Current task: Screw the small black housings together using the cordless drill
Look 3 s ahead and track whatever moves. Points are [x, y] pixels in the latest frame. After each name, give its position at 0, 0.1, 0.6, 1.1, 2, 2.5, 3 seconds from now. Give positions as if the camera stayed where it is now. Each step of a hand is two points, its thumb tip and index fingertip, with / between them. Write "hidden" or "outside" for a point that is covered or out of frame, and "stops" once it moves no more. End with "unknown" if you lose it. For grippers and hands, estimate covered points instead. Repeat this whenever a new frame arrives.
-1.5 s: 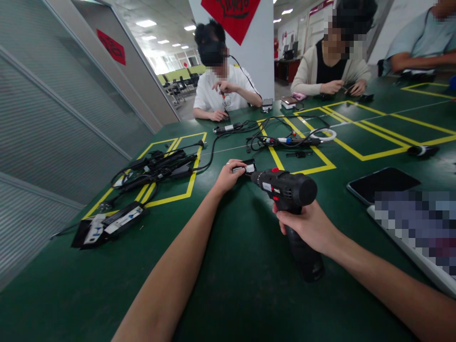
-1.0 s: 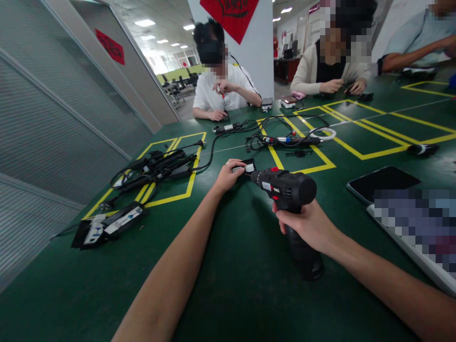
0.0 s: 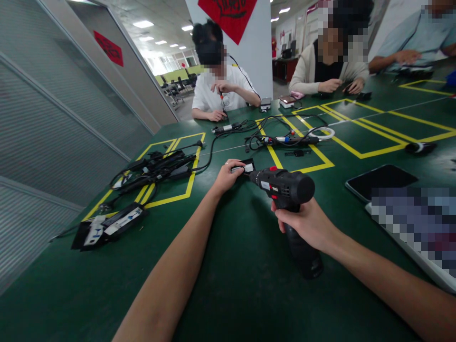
black and red cordless drill: [291, 204] [292, 204] [292, 204] [291, 203] [262, 226] [266, 232] [266, 232]
left hand: [243, 169]/[246, 166] [243, 169]/[246, 166] [243, 169]/[246, 166] [244, 171]/[246, 166] [248, 179]/[245, 166] [247, 174]/[245, 161] [247, 178]/[247, 163]
right hand: [276, 216]/[273, 211] [276, 215]/[273, 211] [276, 215]/[274, 212] [275, 213]/[271, 208] [258, 242]/[260, 199] [256, 159]/[258, 152] unknown

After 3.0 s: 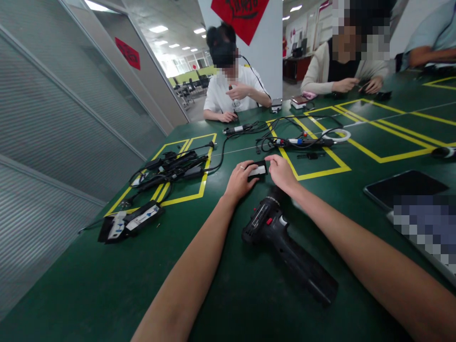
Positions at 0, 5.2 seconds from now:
small black housing with white label: [256, 171] [90, 298]

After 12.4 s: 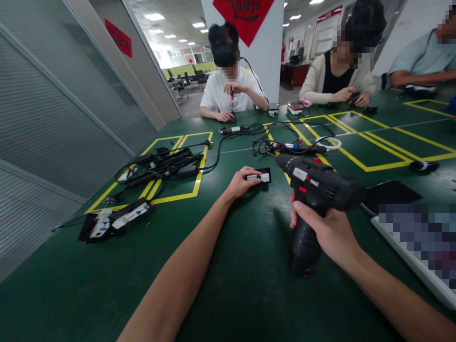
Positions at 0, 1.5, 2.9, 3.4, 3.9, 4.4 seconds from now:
black and red cordless drill: [313, 201] [316, 212] [327, 215] [328, 220] [329, 214] [326, 213]
right hand: [295, 203]/[291, 199] [297, 226]/[293, 220] [295, 225]/[290, 220] [297, 224]/[293, 224] [298, 224]/[293, 221] [298, 223]/[292, 220]

